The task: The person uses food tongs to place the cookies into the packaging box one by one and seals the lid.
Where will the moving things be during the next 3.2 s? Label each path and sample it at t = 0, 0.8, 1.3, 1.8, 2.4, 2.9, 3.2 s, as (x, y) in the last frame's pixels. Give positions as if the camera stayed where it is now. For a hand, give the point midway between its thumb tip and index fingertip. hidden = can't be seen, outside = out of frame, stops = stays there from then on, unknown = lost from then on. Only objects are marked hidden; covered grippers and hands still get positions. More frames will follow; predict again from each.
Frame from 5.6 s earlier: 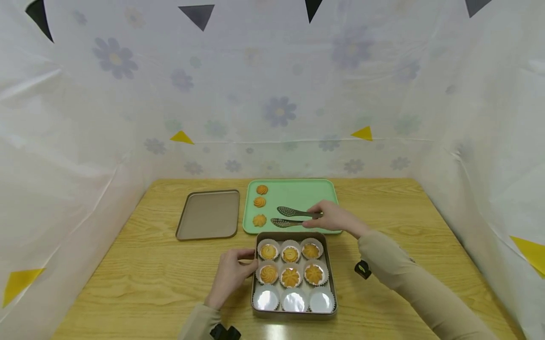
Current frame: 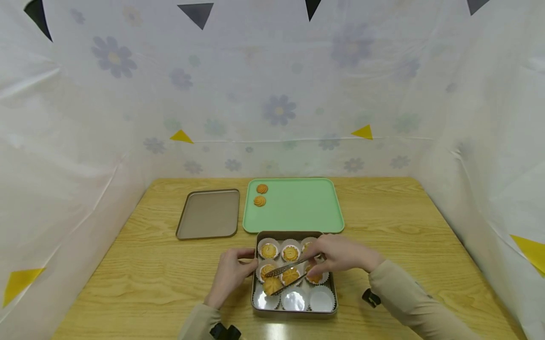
metal food tongs: (292, 274) (286, 280) (287, 280) (287, 280) (291, 275) (298, 232) (297, 215)
golden flower-shaped cookie: (272, 285) (266, 295) (266, 296) (269, 298) stops
right hand: (305, 271) (298, 277) (299, 278) (298, 276) (302, 271) (307, 235) (304, 217)

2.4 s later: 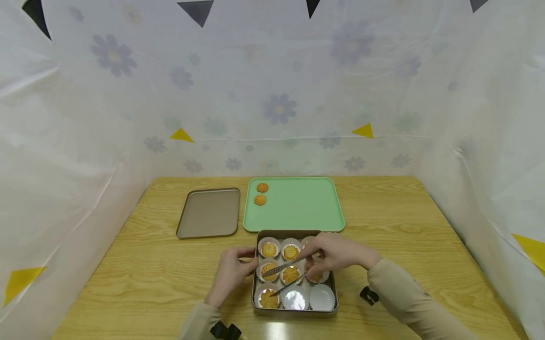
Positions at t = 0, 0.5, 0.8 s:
metal food tongs: (291, 274) (299, 231) (297, 214)
right hand: (303, 270) (307, 234) (305, 217)

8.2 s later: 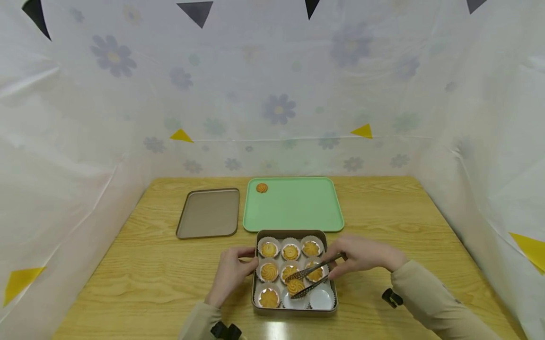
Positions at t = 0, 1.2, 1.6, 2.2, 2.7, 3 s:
metal food tongs: (314, 276) (310, 281) (310, 280) (308, 277) (305, 223) (304, 206)
round golden swirl cookie: (295, 286) (293, 296) stops
right hand: (325, 273) (321, 278) (322, 277) (320, 274) (318, 229) (313, 213)

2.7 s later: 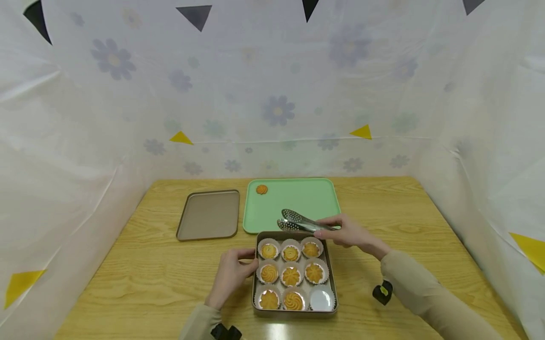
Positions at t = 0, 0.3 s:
metal food tongs: (305, 224) (304, 207)
right hand: (318, 230) (312, 214)

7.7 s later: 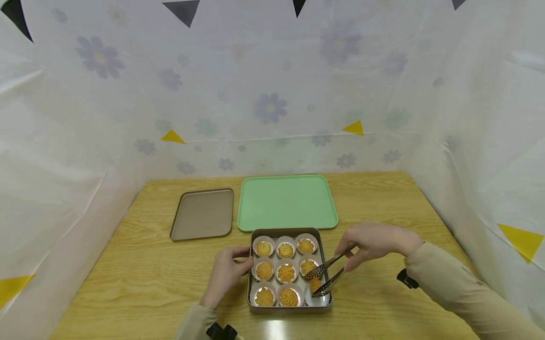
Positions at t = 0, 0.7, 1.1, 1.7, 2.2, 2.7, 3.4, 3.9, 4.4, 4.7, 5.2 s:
round golden-brown cookie: (315, 285) (312, 294) (311, 292) (310, 294) (312, 291) (311, 295) (312, 295) stops
right hand: (344, 268) (338, 273) (337, 271) (337, 273) (336, 271) (338, 272) (340, 270) (333, 267) (338, 263) (340, 264) (335, 261)

